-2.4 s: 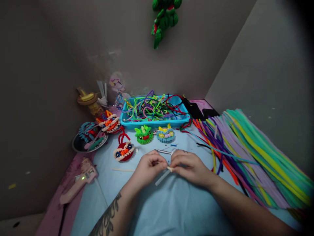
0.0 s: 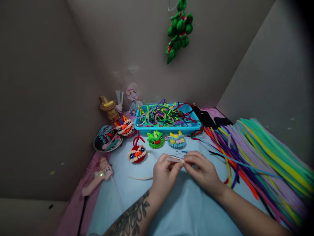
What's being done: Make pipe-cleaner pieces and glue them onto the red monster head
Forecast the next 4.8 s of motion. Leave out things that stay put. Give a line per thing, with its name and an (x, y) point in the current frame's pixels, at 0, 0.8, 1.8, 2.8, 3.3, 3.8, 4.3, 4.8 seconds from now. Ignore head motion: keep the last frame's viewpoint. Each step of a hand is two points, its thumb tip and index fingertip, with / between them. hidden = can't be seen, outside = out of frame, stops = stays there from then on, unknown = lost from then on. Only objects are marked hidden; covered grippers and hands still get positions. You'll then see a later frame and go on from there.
cream pipe cleaner: (183, 161) (169, 189) (169, 178) (171, 170) (172, 169) (170, 166) (169, 169) (171, 167)
translucent glue stick: (174, 159) (164, 185) (165, 177) (166, 168) (166, 166) (163, 163) (162, 166) (163, 166)
left hand: (180, 163)/(181, 165) (167, 189)/(169, 195) (165, 183)/(167, 184) (168, 173)/(170, 175) (169, 173)/(171, 172) (167, 166)/(165, 160) (166, 170)/(167, 172) (167, 173)/(169, 171)
right hand: (186, 163)/(183, 163) (174, 191)/(173, 193) (171, 174)/(170, 176) (174, 165)/(175, 170) (175, 165)/(176, 171) (174, 167)/(173, 173) (172, 172)/(168, 171) (175, 167)/(173, 169)

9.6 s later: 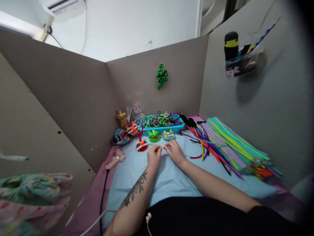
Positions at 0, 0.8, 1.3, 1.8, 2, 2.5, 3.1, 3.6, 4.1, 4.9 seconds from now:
cream pipe cleaner: (163, 146) (163, 148) (163, 147) (162, 147) (162, 148) (163, 150) (163, 153) (161, 151) (162, 149) (163, 148)
left hand: (161, 148)/(162, 148) (160, 146)/(159, 143) (162, 147)/(161, 146) (160, 148)/(161, 148) (160, 149)/(162, 149) (161, 150)/(162, 152) (162, 154)/(162, 156) (160, 150)/(159, 147) (159, 149)/(158, 146) unknown
right hand: (165, 146)/(165, 147) (164, 148)/(164, 148) (164, 148)/(163, 150) (164, 148)/(163, 150) (163, 149)/(163, 151) (163, 151)/(164, 153) (163, 154)/(164, 156) (163, 150)/(163, 152) (164, 148)/(162, 150) (165, 147)/(166, 150)

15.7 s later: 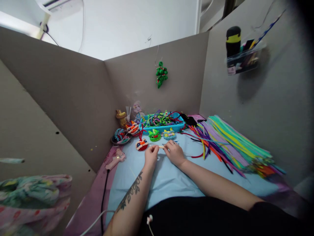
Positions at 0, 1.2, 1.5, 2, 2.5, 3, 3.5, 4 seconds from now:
left hand: (158, 146)/(157, 144) (160, 148)/(157, 146) (159, 147)/(155, 147) (156, 147)/(150, 144) (158, 148)/(152, 144) (159, 147)/(152, 145) (157, 148)/(151, 146) (160, 149)/(161, 148)

